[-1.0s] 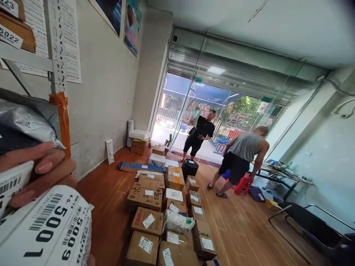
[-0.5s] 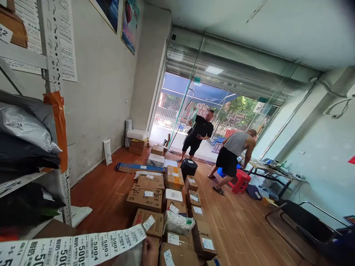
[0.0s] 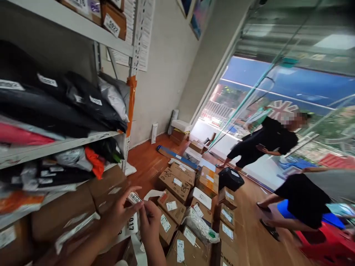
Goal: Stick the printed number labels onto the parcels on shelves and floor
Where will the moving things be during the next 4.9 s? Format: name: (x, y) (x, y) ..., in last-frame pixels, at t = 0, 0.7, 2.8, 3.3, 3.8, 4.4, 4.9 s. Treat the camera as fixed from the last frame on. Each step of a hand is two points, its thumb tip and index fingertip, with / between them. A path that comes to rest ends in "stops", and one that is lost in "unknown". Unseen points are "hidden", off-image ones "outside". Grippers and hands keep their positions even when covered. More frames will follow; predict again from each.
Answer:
long strip of printed number labels: (129, 225) (106, 252) (108, 168) (106, 164) (96, 168) (97, 169) (91, 174)
number label 5022: (134, 198) (117, 218) (113, 151) (116, 155) (109, 154) (112, 155) (105, 154)
small black plastic parcel: hidden hidden hidden (102, 153) (91, 156) (88, 160) (88, 158)
left hand: (141, 202)/(139, 196) (115, 220)/(109, 230) (104, 158)/(98, 160) (96, 151)/(90, 153) (89, 159)/(85, 164) (81, 167)/(79, 167) (85, 162)/(82, 164)
right hand: (139, 206)/(133, 207) (121, 205)/(121, 201) (113, 147)/(111, 146) (116, 150)/(114, 148) (110, 146)/(109, 146) (112, 149)/(111, 147) (109, 149)/(108, 151)

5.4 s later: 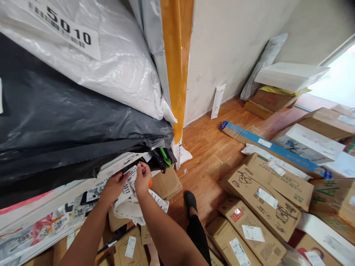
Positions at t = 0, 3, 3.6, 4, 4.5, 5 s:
long strip of printed number labels: hidden (156, 193) (161, 184) (155, 183) (157, 182) (166, 191)
number label 5023: hidden (155, 172) (162, 168) (159, 160) (157, 158) hidden
right hand: (138, 164)/(139, 163) (159, 176)/(159, 182) (162, 167)/(165, 170) (160, 156)/(161, 159) (161, 156)/(161, 160) (172, 176)/(173, 183)

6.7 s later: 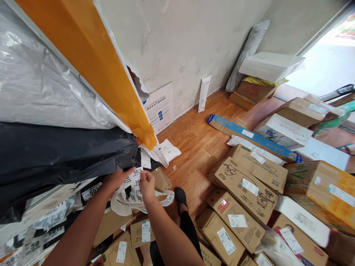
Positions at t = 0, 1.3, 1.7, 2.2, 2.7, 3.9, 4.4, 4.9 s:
long strip of printed number labels: (132, 196) (134, 196) (133, 197) (135, 199) (135, 191) outside outside outside

